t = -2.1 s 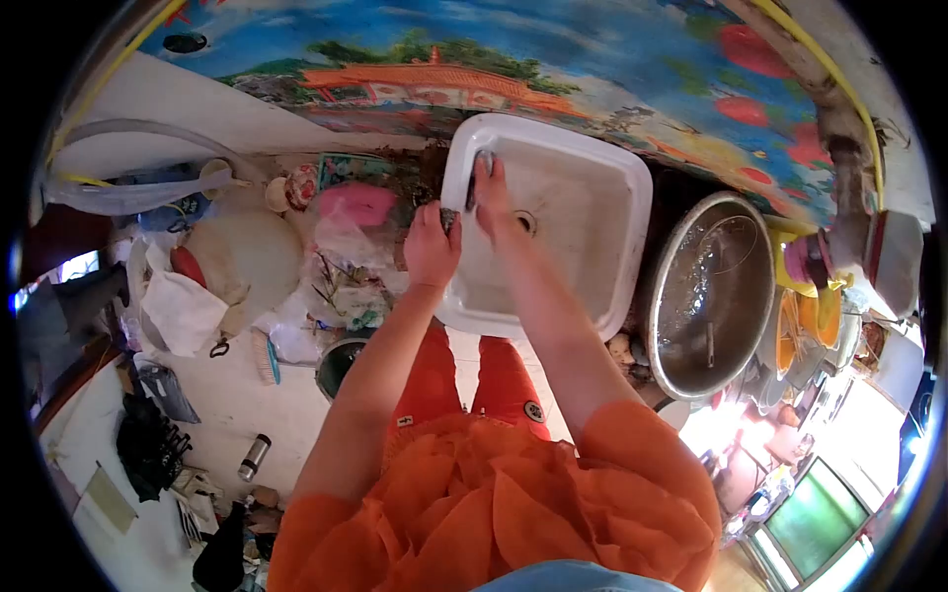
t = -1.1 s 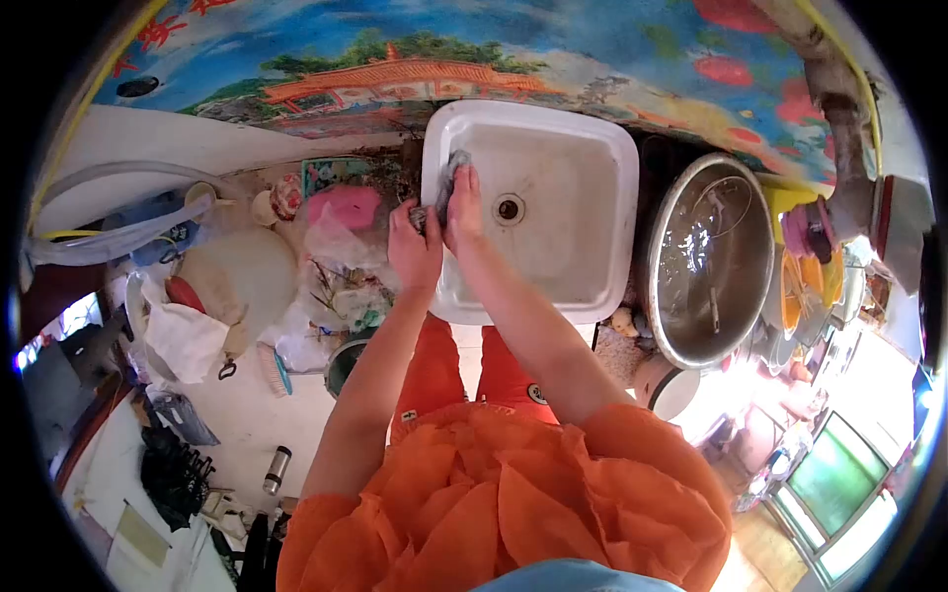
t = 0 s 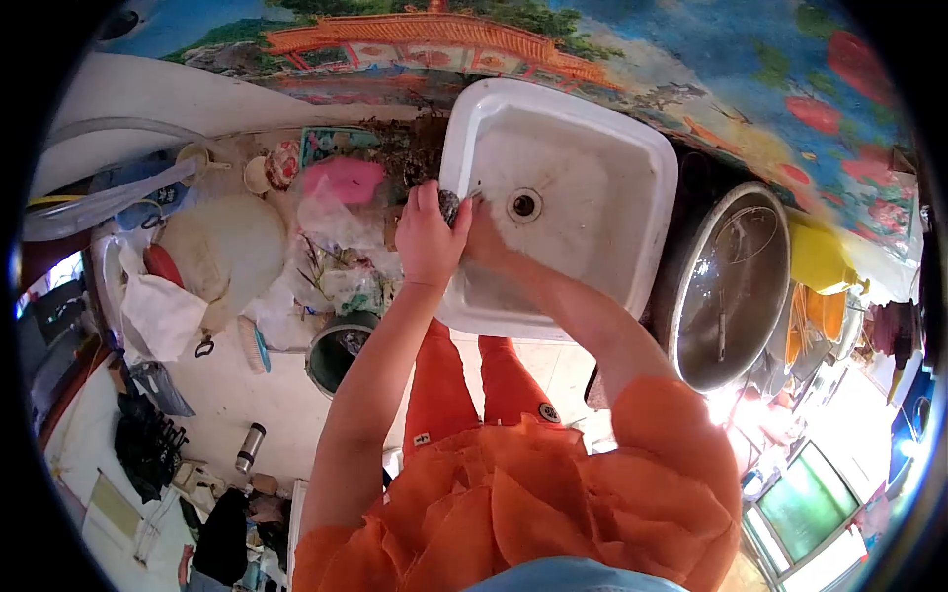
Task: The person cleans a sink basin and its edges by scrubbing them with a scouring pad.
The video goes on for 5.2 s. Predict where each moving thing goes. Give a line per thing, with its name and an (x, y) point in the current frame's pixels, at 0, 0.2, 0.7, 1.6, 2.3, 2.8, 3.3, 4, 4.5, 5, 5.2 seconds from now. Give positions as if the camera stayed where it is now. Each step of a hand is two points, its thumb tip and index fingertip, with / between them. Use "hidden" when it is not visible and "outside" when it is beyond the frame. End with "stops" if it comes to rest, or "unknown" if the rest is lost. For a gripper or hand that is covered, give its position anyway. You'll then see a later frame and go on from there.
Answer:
silver mesh scouring cloth: (477, 207) (487, 192) (481, 193) (519, 151) (552, 156) (498, 143) (570, 167) (538, 195) (625, 261) (699, 261) (701, 266)
right hand: (451, 226)/(463, 201) (473, 208)/(489, 184) (463, 216)/(474, 190) (528, 143)/(534, 137) (561, 151)/(567, 148) (518, 136)/(521, 131) (594, 166)/(601, 165) (544, 202)/(541, 193) (635, 263)/(623, 241) (688, 272)/(697, 252) (695, 267)/(696, 261)

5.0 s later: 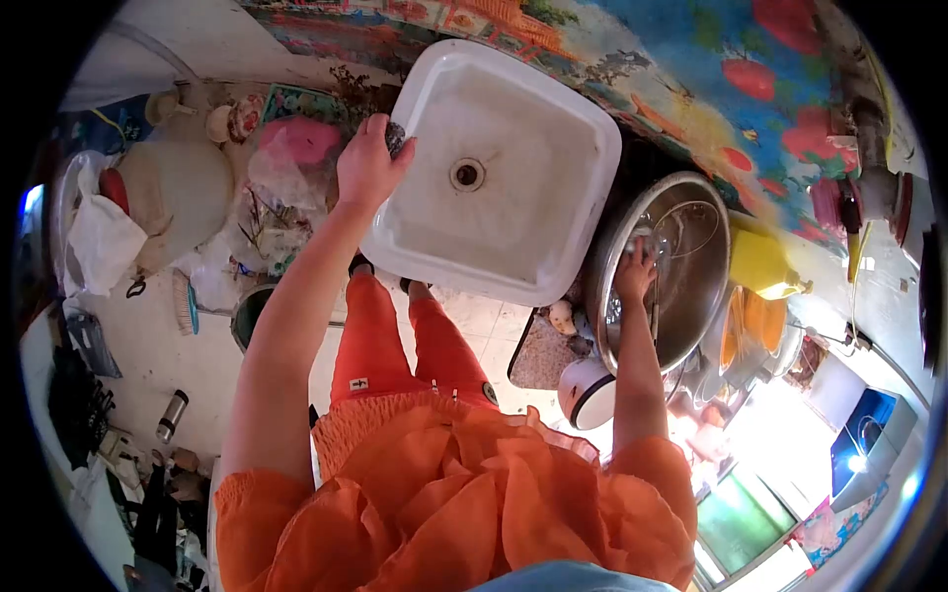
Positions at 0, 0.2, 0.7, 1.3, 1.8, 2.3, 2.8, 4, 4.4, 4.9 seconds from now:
silver mesh scouring cloth: (637, 247) (640, 250) (547, 252) (543, 209) (549, 176) (530, 179) (521, 184) (642, 281) stops
steel wool ball: (394, 138) (393, 136) (398, 135) (398, 135) (399, 138) (397, 133) (396, 134) (514, 259) (527, 131) (490, 154)
left hand: (413, 141)/(387, 122) (412, 143)/(386, 125) (411, 137)/(388, 122) (408, 142)/(389, 125) (409, 138)/(389, 120) (405, 139)/(386, 120) (405, 141)/(386, 121) (535, 230)/(514, 207) (398, 176)/(375, 126) (398, 173)/(377, 127)
right hand: (625, 257)/(636, 239) (632, 251)/(634, 245) (532, 245)/(536, 239) (524, 207)/(524, 198) (533, 175)/(518, 165) (516, 168)/(504, 163) (507, 179)/(498, 173) (518, 235)/(529, 207) (525, 141)/(525, 133) (495, 166)/(491, 161)

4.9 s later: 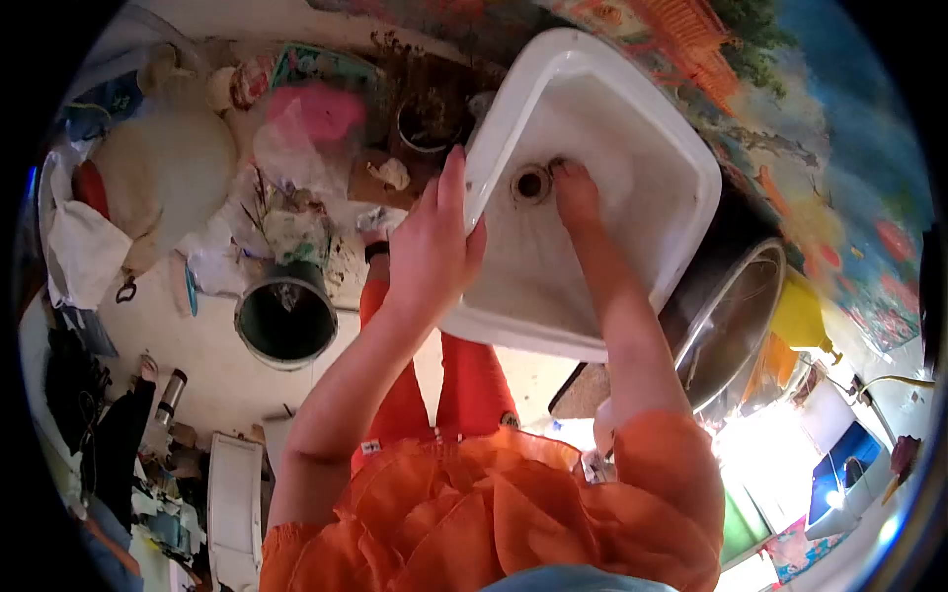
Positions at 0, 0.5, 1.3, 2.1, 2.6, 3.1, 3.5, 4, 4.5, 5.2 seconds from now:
steel wool ball: (560, 167) (584, 167) (560, 165) (581, 160) (559, 210) (662, 394) (728, 439) (741, 367) (806, 356) (812, 340)
left hand: (478, 217)/(455, 147) (474, 224)/(452, 153) (473, 228)/(451, 157) (476, 223)/(455, 157) (479, 224)/(451, 155) (674, 392)/(675, 362) (733, 449)/(734, 433) (749, 370)/(742, 363) (813, 356)/(811, 354) (821, 337)/(816, 336)
right hand: (564, 183)/(559, 174) (581, 175)/(577, 168) (567, 172)/(565, 171) (579, 167)/(576, 161) (556, 199)/(559, 198) (670, 415)/(665, 385) (730, 440)/(720, 436) (741, 433)/(740, 420) (851, 379)/(845, 367) (839, 343)/(833, 328)

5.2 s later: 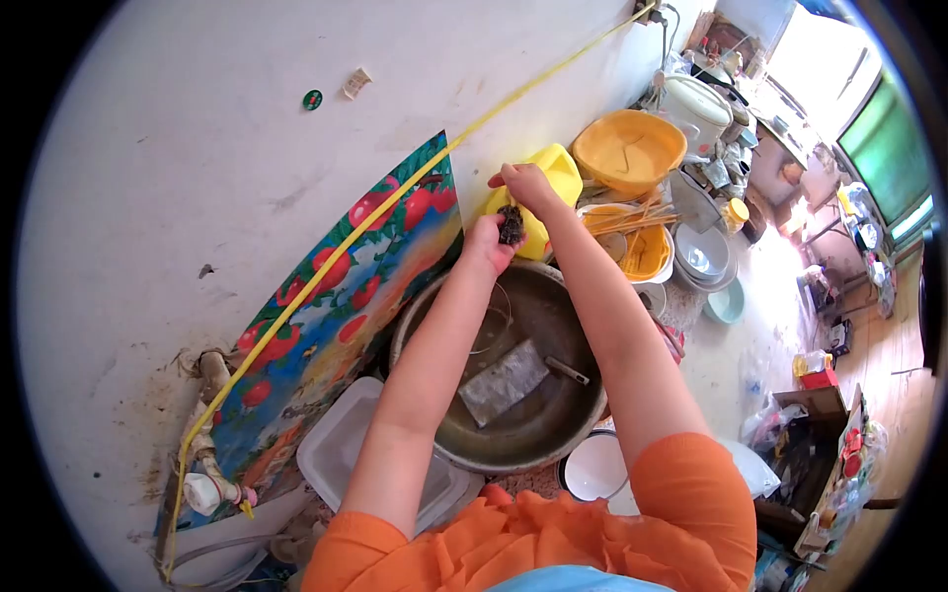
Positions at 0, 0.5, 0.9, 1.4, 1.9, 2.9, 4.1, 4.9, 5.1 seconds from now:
steel wool ball: (510, 225) (509, 230) (513, 230) (511, 228) (388, 434) (422, 449) (404, 429) (412, 441) (409, 437)
left hand: (499, 213)/(509, 211) (499, 219)/(505, 215) (501, 222)/(512, 220) (499, 216)/(509, 214) (377, 429)/(385, 419) (417, 451)/(417, 449) (418, 438)/(414, 432) (413, 446)/(410, 441) (408, 439)/(403, 430)
right hand: (504, 170)/(493, 184) (505, 169)/(497, 188) (507, 165)/(499, 185) (500, 165)/(498, 181) (418, 415)/(412, 400) (446, 499)/(436, 488) stops

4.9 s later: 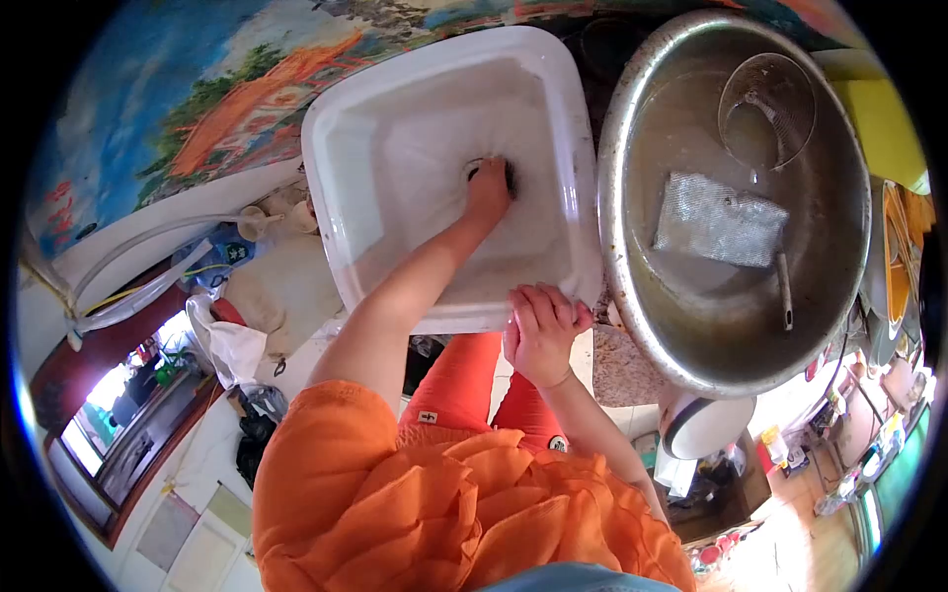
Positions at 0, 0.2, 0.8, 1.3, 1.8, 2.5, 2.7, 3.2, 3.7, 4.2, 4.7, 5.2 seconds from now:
steel wool ball: (505, 176) (503, 167) (514, 157) (502, 110) (485, 132) (441, 177) (457, 156) (439, 162) (438, 166) (450, 208) (477, 220) (486, 210)
left hand: (502, 183)/(502, 173) (501, 169)/(503, 153) (510, 159)/(515, 147) (495, 135)/(505, 121) (477, 146)/(484, 137) (440, 194)/(443, 188) (454, 167)/(461, 160) (439, 183)/(445, 177) (435, 183)/(434, 178) (440, 216)/(446, 209) (467, 230)/(472, 224) (479, 230)/(480, 226)

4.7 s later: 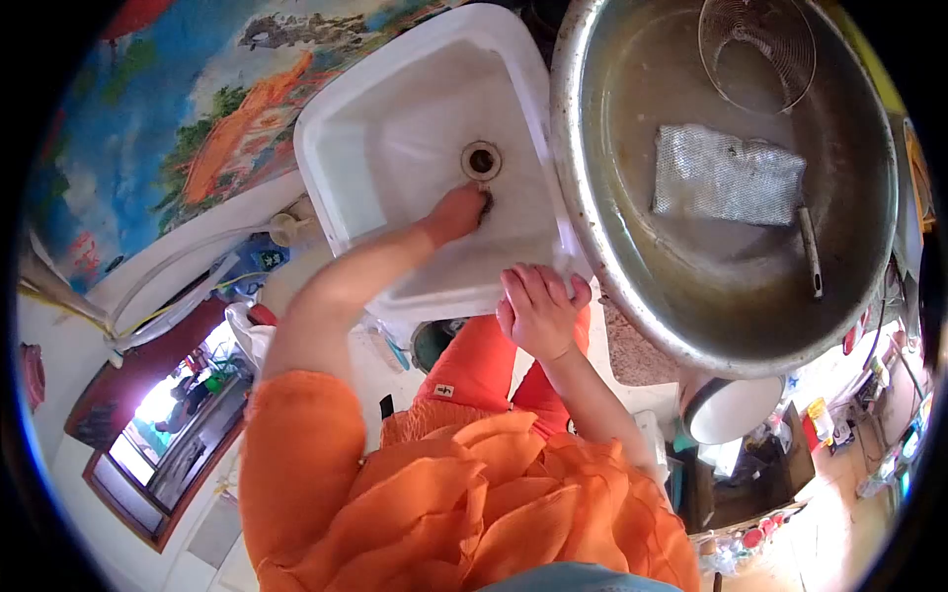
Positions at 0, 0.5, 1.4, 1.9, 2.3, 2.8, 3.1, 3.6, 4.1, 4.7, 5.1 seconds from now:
steel wool ball: (481, 203) (489, 191) (506, 183) (521, 181) (524, 164) (508, 150) (498, 97) (467, 184) (462, 172) (485, 126) (482, 148)
left hand: (473, 213)/(477, 208) (485, 212)/(485, 208) (508, 199)/(508, 198) (522, 198)/(519, 197) (530, 179)/(522, 179) (515, 172)/(512, 169) (496, 133)/(506, 115) (463, 186)/(464, 184) (454, 177)/(453, 175) (480, 141)/(484, 138) (480, 152)/(480, 151)

